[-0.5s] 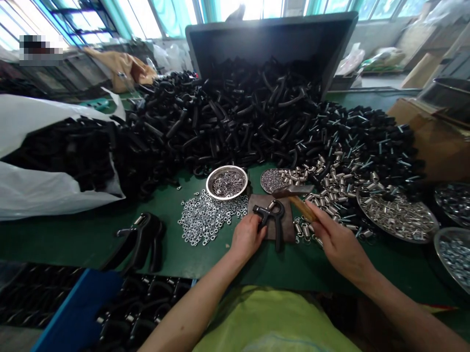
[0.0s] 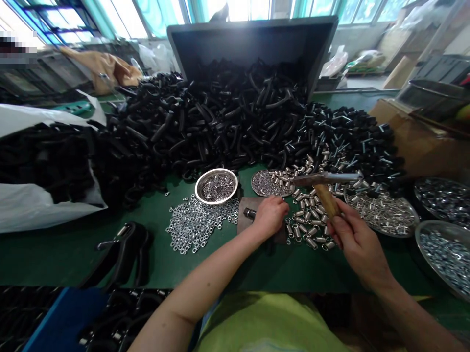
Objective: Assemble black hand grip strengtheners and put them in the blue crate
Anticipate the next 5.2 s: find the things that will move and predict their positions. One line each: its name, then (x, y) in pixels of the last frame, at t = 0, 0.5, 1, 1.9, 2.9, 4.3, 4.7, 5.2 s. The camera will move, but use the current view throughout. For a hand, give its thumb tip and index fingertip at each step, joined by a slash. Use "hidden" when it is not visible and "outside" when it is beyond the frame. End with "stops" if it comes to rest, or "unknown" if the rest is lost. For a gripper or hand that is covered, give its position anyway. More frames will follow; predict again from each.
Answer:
wooden-handled hammer: (327, 200) (330, 203) (311, 209) (294, 219) (293, 221) (292, 222) (293, 221) (299, 214)
left hand: (285, 213)/(286, 215) (292, 207)/(295, 208) (262, 217)/(262, 216) (263, 219)/(261, 214) (264, 218)/(260, 214) (265, 217)/(262, 216) (265, 217)/(262, 216) (257, 229)/(251, 219)
right hand: (335, 219)/(329, 199) (339, 221)/(334, 203) (322, 224)/(315, 207) (304, 230)/(296, 215) (303, 232)/(295, 218) (302, 232)/(295, 219) (304, 232)/(296, 218) (310, 232)/(301, 211)

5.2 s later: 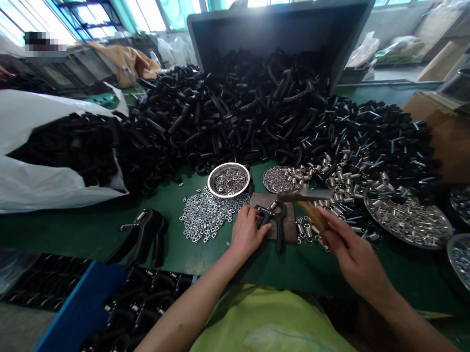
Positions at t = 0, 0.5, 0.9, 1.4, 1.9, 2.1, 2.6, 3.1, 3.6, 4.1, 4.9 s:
wooden-handled hammer: (313, 214) (299, 220) (294, 222) (303, 211) (293, 258) (293, 257) (306, 258) stops
black hand grip strengthener: (272, 221) (273, 220) (273, 221) (270, 221) (134, 226) stops
black slotted grip handle: hidden hidden hidden hidden hidden hidden hidden (279, 142) (235, 188) (232, 222) (251, 231)
steel coil spring: hidden hidden hidden hidden hidden hidden hidden hidden hidden (311, 211) (283, 235)
left hand: (268, 225)/(262, 215) (265, 227)/(264, 225) (266, 226)/(263, 224) (264, 225)/(260, 224) (133, 226)/(132, 227) (129, 225)/(123, 224) (277, 158)/(278, 154) (285, 138)/(282, 143) (233, 187)/(236, 181) (228, 225)/(230, 221) (276, 235)/(274, 231)
right hand: (326, 233)/(317, 210) (312, 233)/(300, 212) (309, 231)/(295, 212) (313, 225)/(305, 206) (307, 264)/(292, 254) (300, 263)/(291, 249) (318, 233)/(302, 226) (332, 222)/(321, 218) (306, 230)/(301, 226) (312, 218)/(311, 211) (280, 242)/(281, 234)

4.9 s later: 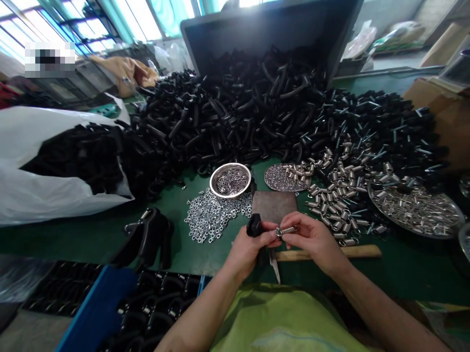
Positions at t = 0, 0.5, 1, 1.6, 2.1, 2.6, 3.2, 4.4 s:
black slotted grip handle: (255, 229) (264, 234) (275, 236) (277, 237) (274, 239) (272, 236) (270, 234) (260, 234)
steel coil spring: (286, 231) (289, 219) (285, 225) (283, 220) (282, 213) (279, 212) (277, 212) (249, 206)
adjusting screw with black knob: hidden hidden hidden hidden hidden hidden (389, 146) (265, 219)
left hand: (279, 232)/(278, 228) (280, 230)/(277, 233) (294, 237)/(287, 237) (290, 239)/(284, 243) (273, 212)/(285, 231) unknown
right hand: (283, 238)/(285, 231) (290, 221)/(284, 216) (289, 227)/(277, 225) (317, 181)/(317, 182) (289, 217)/(287, 220) (289, 222)/(282, 226) (395, 151)/(382, 154) (269, 219)/(264, 209)

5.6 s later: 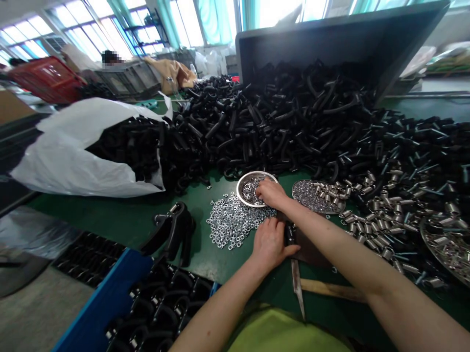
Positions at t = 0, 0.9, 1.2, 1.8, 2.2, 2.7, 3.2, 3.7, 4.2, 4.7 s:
steel coil spring: hidden hidden hidden (305, 236) (304, 236) (304, 235) (303, 233) (295, 213) (300, 215) (302, 220)
left hand: (298, 248)/(285, 226) (297, 255)/(289, 231) (295, 255)/(289, 232) (304, 251)/(297, 226) (304, 250)/(297, 225) (304, 250)/(297, 225) (306, 246)/(295, 222) (280, 212)/(284, 219) (284, 214)/(290, 221) (306, 245)/(298, 223)
right hand: (259, 196)/(258, 198) (291, 228)/(286, 228) (296, 231)/(287, 224) (300, 219)/(302, 222) (267, 186)/(264, 189) (306, 197)/(303, 196) (315, 194)/(312, 197) (306, 224)/(303, 221) (299, 224)/(299, 225) (303, 226)/(297, 223)

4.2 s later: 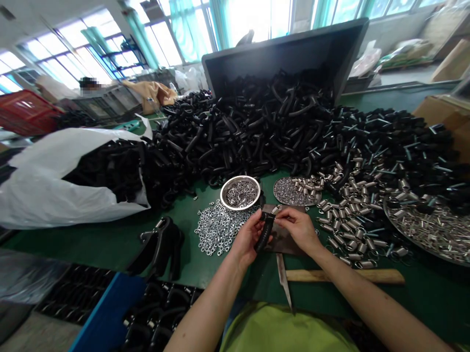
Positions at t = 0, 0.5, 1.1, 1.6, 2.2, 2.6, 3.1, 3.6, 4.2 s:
wooden-handled hammer: (323, 276) (323, 276) (324, 273) (304, 231) (327, 286) (324, 280) stops
black slotted grip handle: (265, 232) (271, 227) (274, 232) (273, 233) (271, 228) (284, 236) (298, 247) stops
steel coil spring: (275, 210) (279, 215) (283, 220) (281, 219) (278, 218) (297, 218) hidden hidden hidden
adjusting screw with black knob: hidden hidden (277, 228) (276, 231) (273, 225) (292, 232) (296, 231) stops
left hand: (260, 211)/(268, 218) (285, 237)/(277, 219) (283, 245)/(273, 224) (284, 244)/(273, 224) (280, 237)/(268, 222) (295, 245)/(282, 225) (200, 184)/(199, 181) unknown
right hand: (276, 219)/(276, 220) (282, 221)/(277, 219) (323, 278)/(319, 277) (310, 236)/(300, 228) (324, 288)/(310, 268) (291, 236)/(287, 220) (292, 229)/(291, 230) stops

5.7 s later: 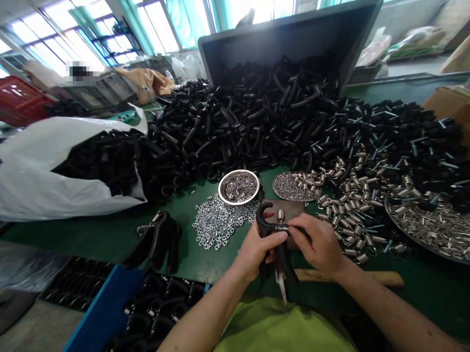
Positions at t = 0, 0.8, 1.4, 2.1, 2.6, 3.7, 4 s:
black slotted grip handle: (285, 256) (290, 259) (286, 230) stops
steel coil spring: (281, 216) (284, 220) hidden hidden (280, 208) stops
adjusting screw with black knob: (294, 229) hidden hidden hidden (289, 217) (293, 218) (293, 218)
black hooked grip handle: (262, 227) (269, 230) (268, 210) (268, 226) (268, 226) (268, 225) (270, 222)
left hand: (286, 234)/(274, 215) (292, 249)/(273, 209) (278, 212)/(270, 201) (240, 188)/(239, 189) (240, 182)/(237, 187) (278, 212)/(277, 213) (281, 216)/(279, 216)
right hand: (291, 228)/(287, 227) (276, 223)/(279, 228) (274, 203)/(280, 203) (243, 184)/(243, 182) (284, 195)/(280, 196) (309, 280)/(308, 265) (318, 274)/(307, 266)

